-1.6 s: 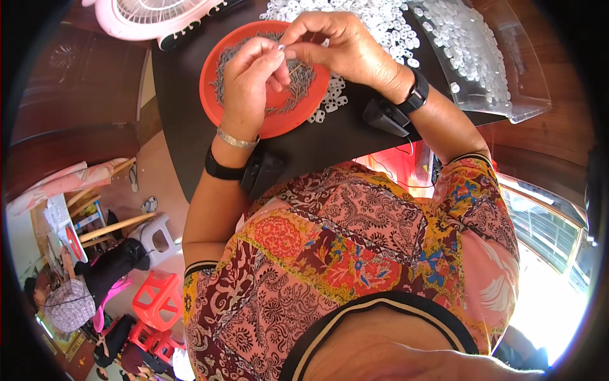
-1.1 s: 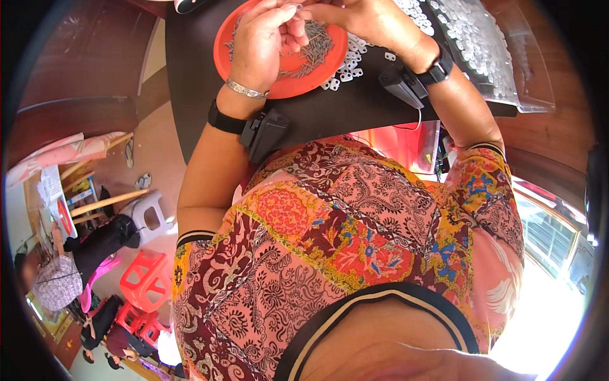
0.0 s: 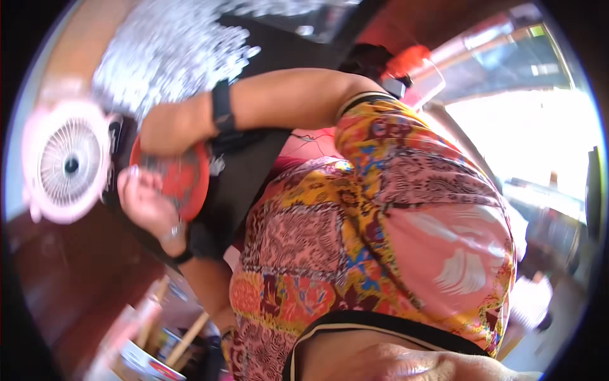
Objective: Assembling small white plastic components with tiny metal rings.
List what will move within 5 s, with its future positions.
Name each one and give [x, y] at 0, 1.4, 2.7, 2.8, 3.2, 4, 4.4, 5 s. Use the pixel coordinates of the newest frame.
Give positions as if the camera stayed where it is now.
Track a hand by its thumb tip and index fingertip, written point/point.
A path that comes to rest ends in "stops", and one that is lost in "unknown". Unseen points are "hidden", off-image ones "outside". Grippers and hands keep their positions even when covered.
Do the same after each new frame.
small white plastic plate with holes: [134, 171] [121, 189] [149, 191] [146, 197] [152, 191] [163, 188] stops
left hand: [132, 177]/[137, 172] [117, 192]/[124, 188] [145, 196]/[150, 191] [142, 200]/[149, 196] [150, 193]/[158, 194] [162, 190]/[169, 197] stops
right hand: [163, 153]/[161, 148] [160, 183]/[154, 180] [158, 186]/[157, 185] [157, 182]/[155, 180] [154, 171]/[161, 169] [163, 181]/[162, 179] [160, 180]/[162, 176] [155, 178]/[160, 174]

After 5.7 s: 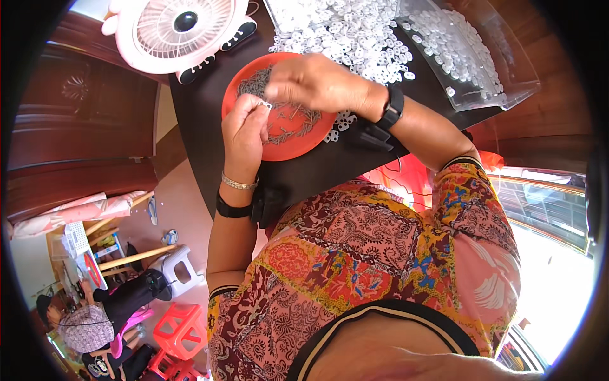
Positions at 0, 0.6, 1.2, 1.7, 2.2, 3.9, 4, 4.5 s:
white oval plastic cap: hidden hidden [272, 78] [268, 90] [263, 92] [268, 102] stops
right hand: [272, 86]/[280, 81] [318, 45]/[320, 40] [279, 73]/[270, 72] [274, 87]/[266, 83] [272, 106]/[264, 94] [271, 117]/[267, 104] stops

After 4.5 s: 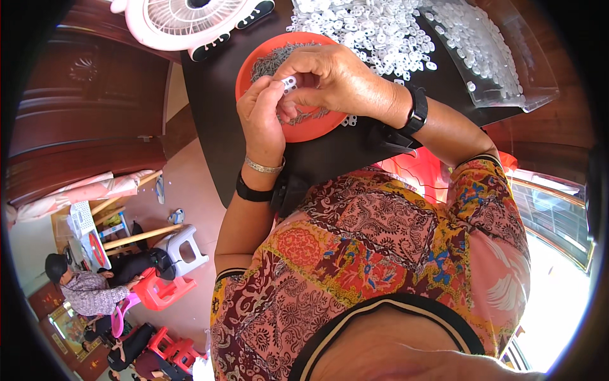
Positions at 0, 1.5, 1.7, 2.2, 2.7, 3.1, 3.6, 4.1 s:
small white plastic plate with holes: [288, 86] [284, 84] [283, 83] [281, 87] [279, 91] [281, 80] [282, 70] [281, 77]
white oval plastic cap: [288, 82] [283, 79] [281, 77] [275, 78] [267, 75] [268, 74] stops
left hand: [276, 82]/[290, 89] [271, 81]/[285, 88] [273, 80]/[283, 92] [271, 80]/[278, 94] [258, 77]/[273, 85] [260, 76]/[276, 82] [254, 75]/[273, 79] [261, 74]/[275, 81]
right hand: [294, 99]/[282, 81] [290, 93]/[277, 85] [289, 90]/[276, 83] [288, 95]/[278, 85] [287, 92]/[287, 88] [286, 88]/[288, 87] [290, 69]/[284, 67] [290, 75]/[289, 78]

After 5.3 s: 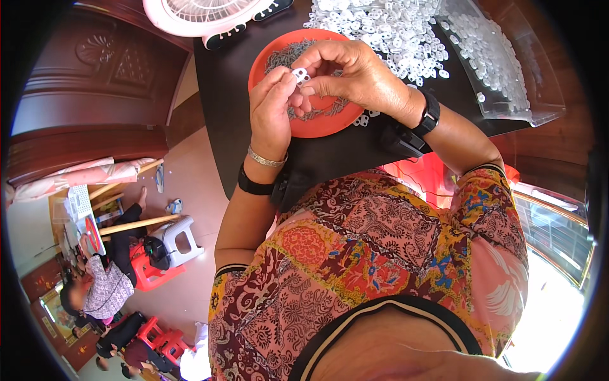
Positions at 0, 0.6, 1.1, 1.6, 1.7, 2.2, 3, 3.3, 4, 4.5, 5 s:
small white plastic plate with holes: [302, 78] [304, 83] [305, 83] [306, 87] [304, 88] [306, 81] [313, 56] hidden hidden hidden hidden
white oval plastic cap: [298, 74] [301, 78] [304, 80] [305, 85] [304, 86] [306, 78] [311, 53] hidden hidden hidden hidden
left hand: [286, 75]/[301, 84] [288, 76]/[305, 86] [290, 78]/[305, 87] [292, 82]/[301, 100] [291, 82]/[295, 102] [288, 75]/[315, 74] [289, 74]/[299, 95] [293, 75]/[302, 96] [303, 74]/[306, 94] [298, 75]/[303, 93] [296, 74]/[302, 95]
right hand: [307, 87]/[297, 76] [305, 95]/[294, 80] [307, 95]/[298, 82] [307, 101]/[300, 91] [306, 102]/[299, 91] [308, 93]/[303, 85] [318, 66]/[313, 50] unknown

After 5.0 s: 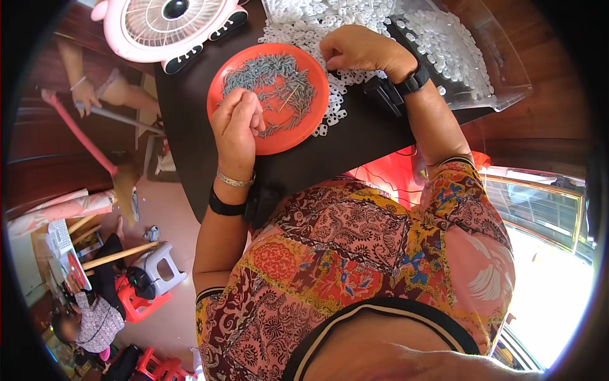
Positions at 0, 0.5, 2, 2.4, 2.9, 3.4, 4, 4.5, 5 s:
small white plastic plate with holes: hidden [277, 82] [267, 92] [268, 96] [269, 102] [254, 87] [249, 94] stops
left hand: [249, 94]/[257, 114] [261, 88]/[280, 97] [266, 95]/[278, 99] [266, 97]/[275, 102] [263, 91]/[270, 101] [252, 89]/[260, 96] [246, 93]/[250, 101] stops
right hand: [333, 63]/[334, 57] [282, 81]/[282, 77] [283, 99]/[266, 88] [280, 105]/[277, 98] [279, 103]/[275, 100] [275, 90]/[272, 87] [288, 102]/[285, 98] [289, 105]/[283, 99] [285, 96]/[280, 89]

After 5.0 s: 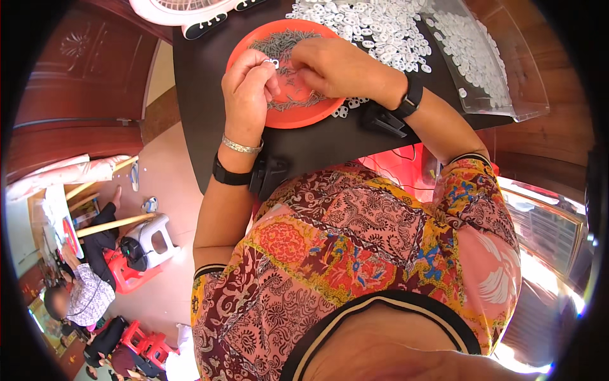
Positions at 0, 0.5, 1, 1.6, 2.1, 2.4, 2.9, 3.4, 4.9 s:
small white plastic plate with holes: [273, 64] [281, 67] [282, 68] [288, 71] [293, 73] [296, 74] [288, 73] stops
left hand: [267, 64]/[272, 71] [275, 67]/[280, 77] [280, 68]/[282, 76] [287, 71]/[290, 82] [290, 74]/[287, 87] [292, 75]/[294, 86] [283, 74]/[285, 84] [284, 75]/[284, 85] [286, 71]/[290, 78]
right hand: [307, 73]/[303, 66] [297, 67]/[286, 63] [300, 55]/[288, 52] [293, 60]/[291, 68] [293, 63]/[297, 71] [292, 65]/[301, 73] [331, 17]/[332, 15] [349, 27]/[348, 21] [300, 61]/[298, 63]

